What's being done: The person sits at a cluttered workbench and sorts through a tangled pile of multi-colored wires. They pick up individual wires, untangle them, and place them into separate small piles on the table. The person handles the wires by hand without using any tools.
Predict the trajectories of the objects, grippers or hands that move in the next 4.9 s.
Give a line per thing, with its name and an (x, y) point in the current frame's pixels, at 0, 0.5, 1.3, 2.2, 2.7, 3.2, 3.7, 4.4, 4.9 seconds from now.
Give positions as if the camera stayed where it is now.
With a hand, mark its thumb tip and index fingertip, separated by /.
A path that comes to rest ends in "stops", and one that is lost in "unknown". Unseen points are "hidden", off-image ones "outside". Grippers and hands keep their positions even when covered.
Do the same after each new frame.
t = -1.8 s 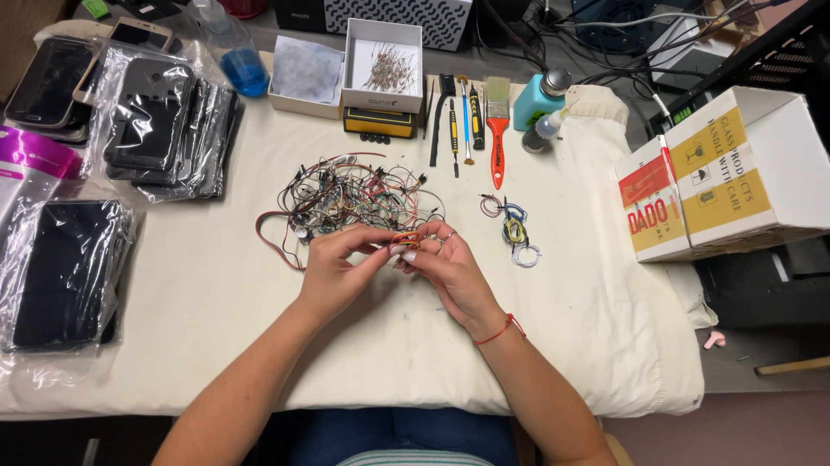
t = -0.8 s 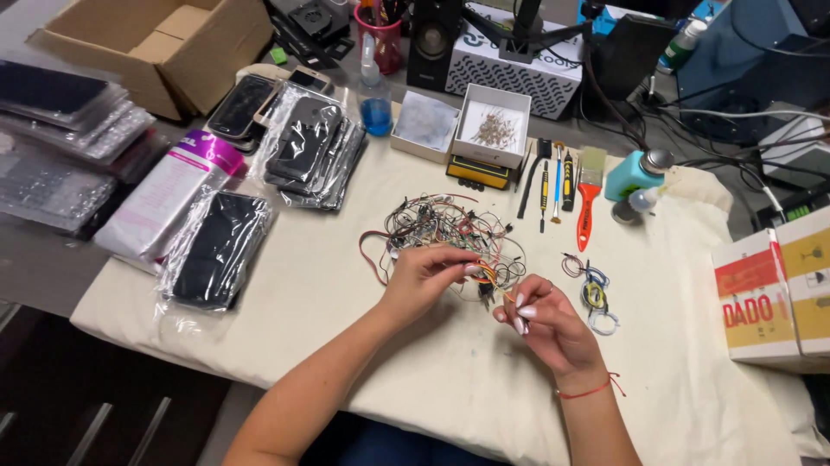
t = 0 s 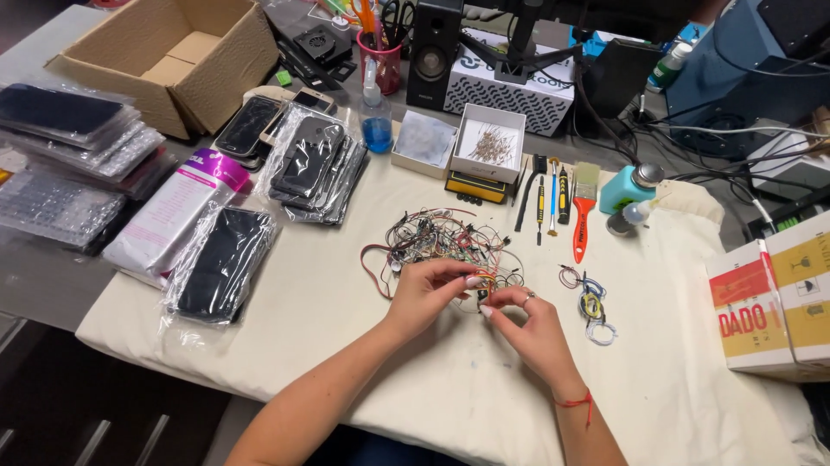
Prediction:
right hand: (484, 312)/(487, 302) (495, 305)/(491, 291) (494, 293)/(492, 282) (480, 294)/(487, 276) (482, 298)/(489, 286) (484, 298)/(491, 280) (488, 298)/(492, 280) (489, 304)/(491, 294) (491, 303)/(493, 293)

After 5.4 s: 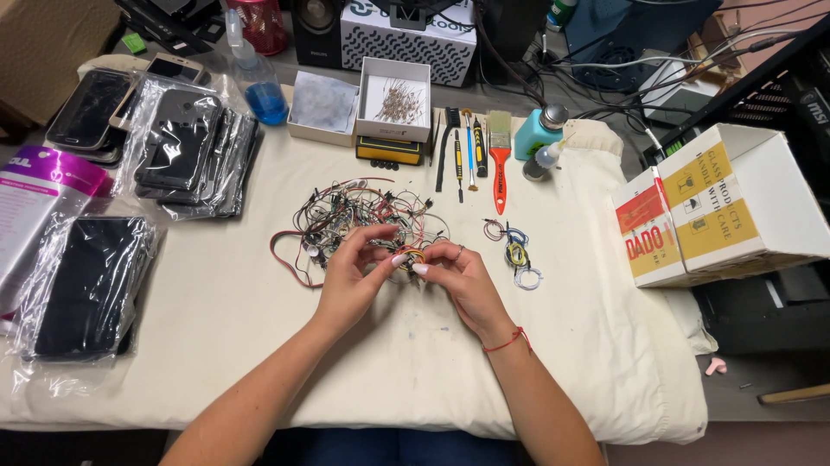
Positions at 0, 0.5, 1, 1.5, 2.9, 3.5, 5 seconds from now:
left hand: (402, 258)/(394, 225) (407, 260)/(405, 230) (400, 256)/(405, 234) stops

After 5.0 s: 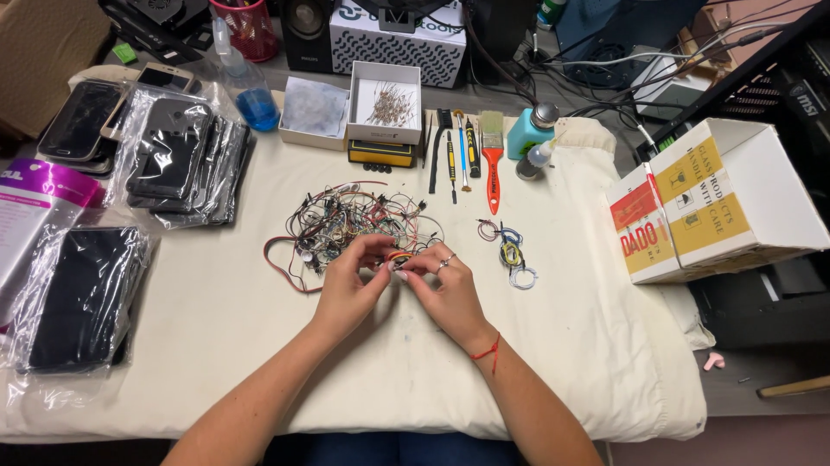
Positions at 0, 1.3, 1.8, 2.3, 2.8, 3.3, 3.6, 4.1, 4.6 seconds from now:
orange and yellow wire bundle: (398, 259) (399, 260) (398, 259) (403, 259) (442, 245) (512, 224) (504, 228) stops
left hand: (393, 265)/(393, 239) (391, 263)/(392, 237) (392, 262)/(392, 240) (390, 259)/(391, 236) (392, 258)/(390, 231) (313, 213)/(316, 206) (298, 204)/(301, 197) (371, 235)/(375, 214) (376, 243)/(381, 229)
right hand: (403, 272)/(404, 267) (399, 279)/(404, 269) (405, 273)/(407, 269) (411, 266)/(416, 252) (449, 248)/(453, 227) (524, 226)/(531, 216) (516, 225)/(521, 219) (497, 215)/(492, 217) (413, 265)/(408, 241)

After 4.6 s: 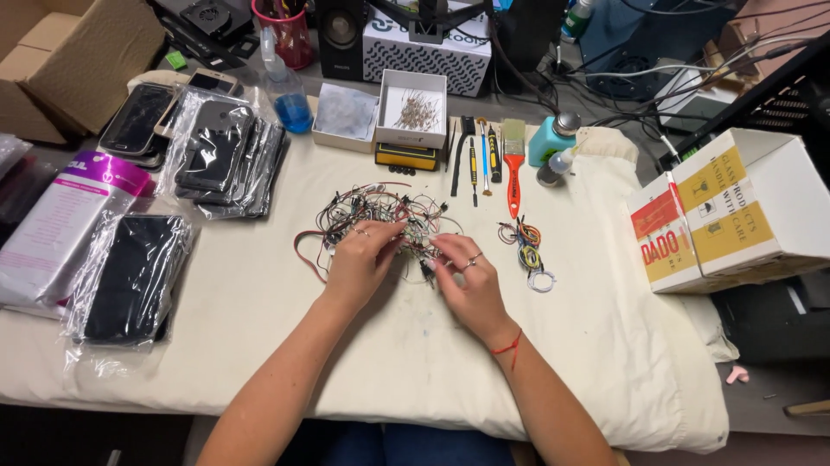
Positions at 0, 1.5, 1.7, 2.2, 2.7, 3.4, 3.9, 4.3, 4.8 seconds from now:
thin red wire: hidden (394, 294) (409, 300) (460, 312) (466, 317) (461, 324) (447, 227) (442, 233) (428, 223)
left hand: (399, 240)/(405, 227) (391, 241)/(405, 246) (394, 241)/(408, 246) (392, 239)/(408, 242) (398, 249)/(415, 246) (404, 240)/(407, 219) (385, 231)/(394, 220) (384, 231)/(389, 222) (362, 210)/(365, 207)
right hand: (435, 262)/(431, 239) (400, 336)/(399, 338) (421, 343)/(421, 343) (508, 370)/(502, 367) (543, 396)/(533, 396) (520, 392)/(517, 390) (516, 241)/(505, 258) (530, 227)/(523, 248) (487, 228)/(485, 239)

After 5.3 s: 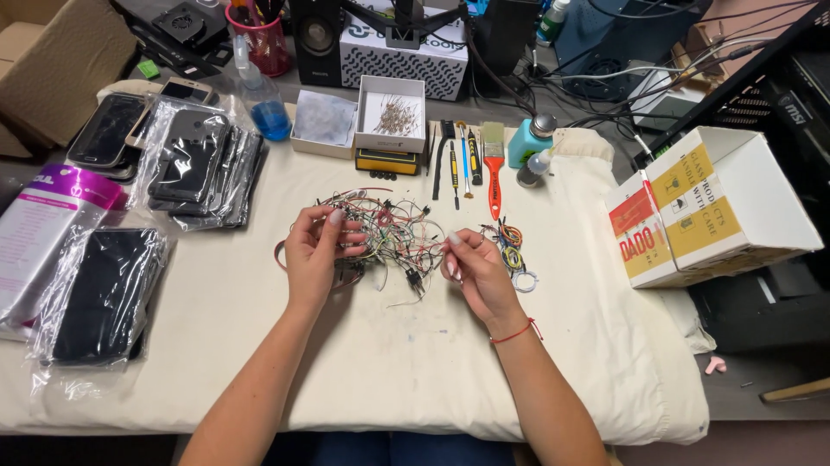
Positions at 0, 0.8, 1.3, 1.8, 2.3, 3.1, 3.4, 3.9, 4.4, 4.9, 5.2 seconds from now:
thin red wire: (406, 219) (418, 211) (402, 265) (406, 285) (401, 279) (410, 273) (415, 272) (414, 274) (417, 272) (413, 269) (409, 269)
left hand: (335, 214)/(338, 214) (338, 226)/(361, 217) (392, 261)/(408, 261) (399, 279)/(414, 284) (390, 257)/(404, 248) (393, 277)/(411, 269) (398, 275)/(415, 272) (406, 278)/(418, 272) (406, 280)/(417, 273) (404, 278)/(415, 272) (402, 277)/(413, 265)
right hand: (450, 236)/(442, 246) (466, 227)/(461, 239) (411, 275)/(433, 241) (414, 270)/(411, 261) (397, 283)/(402, 299) (406, 291)/(403, 298) (417, 268)/(413, 275) (417, 261)/(409, 263) (421, 255)/(420, 264) (418, 257)/(414, 265) (413, 269)/(402, 271)

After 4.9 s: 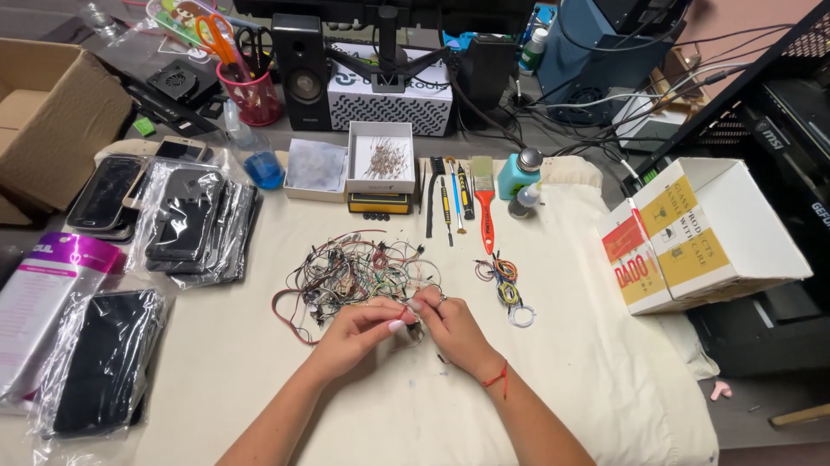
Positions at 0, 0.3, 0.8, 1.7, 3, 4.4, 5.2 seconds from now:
thin red wire: (410, 315) (407, 314) (408, 303) (413, 311) (413, 316) (403, 315) (398, 297)
left hand: (402, 325)/(412, 318) (400, 324)/(409, 311) (393, 318)/(406, 307) (396, 323)/(407, 319) (400, 331)/(412, 321) (395, 320)/(398, 302) (383, 303)/(383, 288)
right hand: (415, 301)/(411, 309) (411, 312)/(399, 315) (402, 331)/(396, 326) (418, 308)/(421, 309) (421, 302)/(416, 291) (409, 309)/(408, 298) (427, 305)/(424, 293)

